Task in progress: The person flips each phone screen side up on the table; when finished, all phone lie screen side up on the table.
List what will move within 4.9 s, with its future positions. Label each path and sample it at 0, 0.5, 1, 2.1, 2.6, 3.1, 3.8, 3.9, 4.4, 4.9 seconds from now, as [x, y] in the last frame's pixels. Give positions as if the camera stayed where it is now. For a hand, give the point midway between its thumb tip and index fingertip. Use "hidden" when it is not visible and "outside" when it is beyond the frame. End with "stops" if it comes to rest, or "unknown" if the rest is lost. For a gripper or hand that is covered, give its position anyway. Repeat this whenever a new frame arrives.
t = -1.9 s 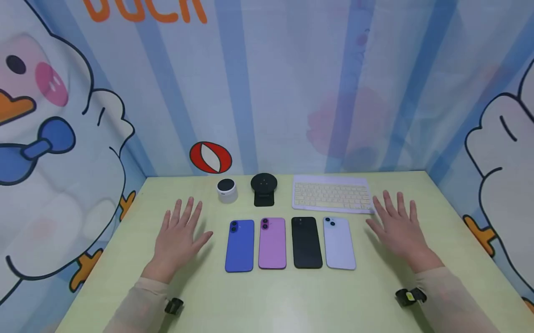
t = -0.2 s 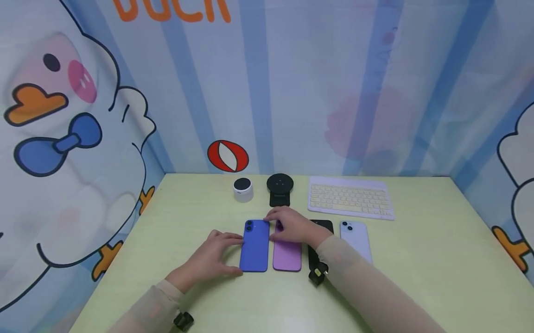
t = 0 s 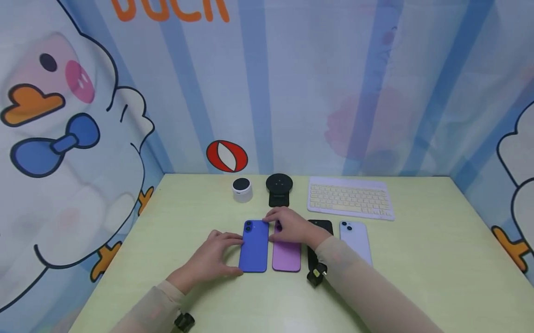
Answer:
left hand: [246, 249] [246, 247] [248, 247] [255, 242] [252, 238] [248, 238] [240, 238] [239, 238] [236, 243] [235, 245]
right hand: [265, 225] [265, 225] [265, 222] [259, 220] [255, 220] [253, 220] [256, 227] stops

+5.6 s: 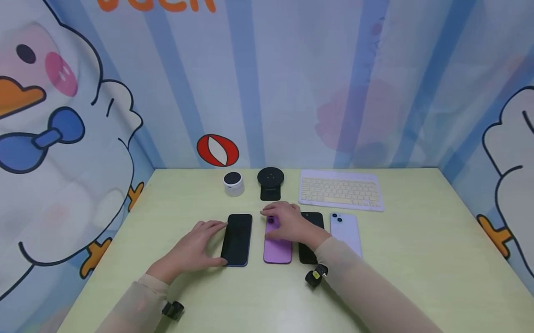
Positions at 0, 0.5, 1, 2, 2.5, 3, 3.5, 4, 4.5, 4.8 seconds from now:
left hand: [231, 236] [254, 237] [266, 241] [267, 240] [267, 240] [269, 241] [274, 242] [275, 241] [276, 236] [274, 233]
right hand: [263, 220] [282, 219] [287, 221] [287, 221] [288, 220] [288, 218] [289, 216] [285, 216] [280, 215] [277, 215]

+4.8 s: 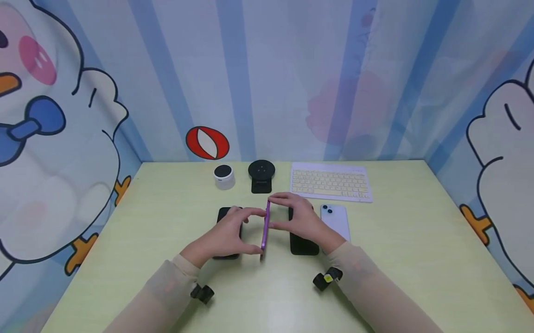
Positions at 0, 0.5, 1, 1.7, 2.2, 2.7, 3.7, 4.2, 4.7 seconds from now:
left hand: [265, 226] [262, 226] [257, 226] [252, 227] [255, 232] [255, 232] [271, 227] [287, 233] [290, 234]
right hand: [268, 208] [264, 207] [264, 209] [270, 214] [274, 214] [274, 215] [289, 211] [307, 210] [309, 211]

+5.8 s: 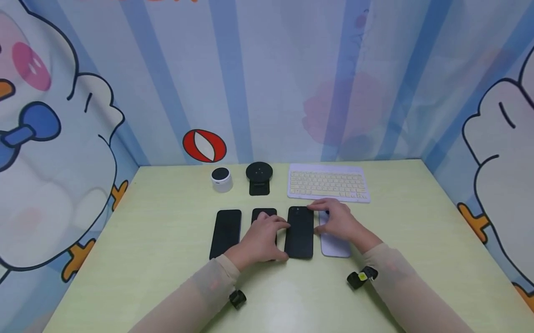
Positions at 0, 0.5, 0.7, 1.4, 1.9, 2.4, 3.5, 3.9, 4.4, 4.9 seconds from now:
right hand: [307, 214] [307, 210] [307, 210] [301, 209] [295, 209] [292, 208] [299, 215] [303, 215] stops

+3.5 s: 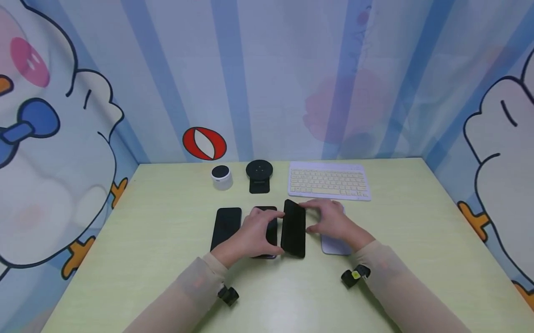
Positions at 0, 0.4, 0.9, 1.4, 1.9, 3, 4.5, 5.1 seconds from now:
left hand: [283, 227] [285, 230] [286, 232] [286, 232] [303, 233] [318, 235] stops
right hand: [299, 214] [303, 213] [304, 214] [305, 213] [323, 209] [339, 214] [339, 213] [334, 209]

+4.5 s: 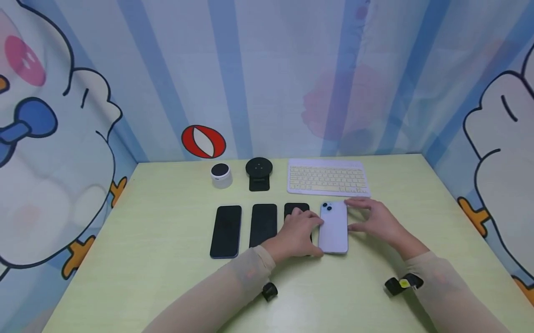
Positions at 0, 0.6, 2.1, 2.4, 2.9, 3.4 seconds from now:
pale lavender phone: [334, 227] [331, 225] [318, 223] [315, 223] [316, 225] [329, 228]
left hand: [319, 232] [321, 231] [314, 223] [310, 222] [305, 221] [314, 227]
right hand: [339, 210] [334, 206] [316, 204] [314, 205] [320, 212] [333, 213]

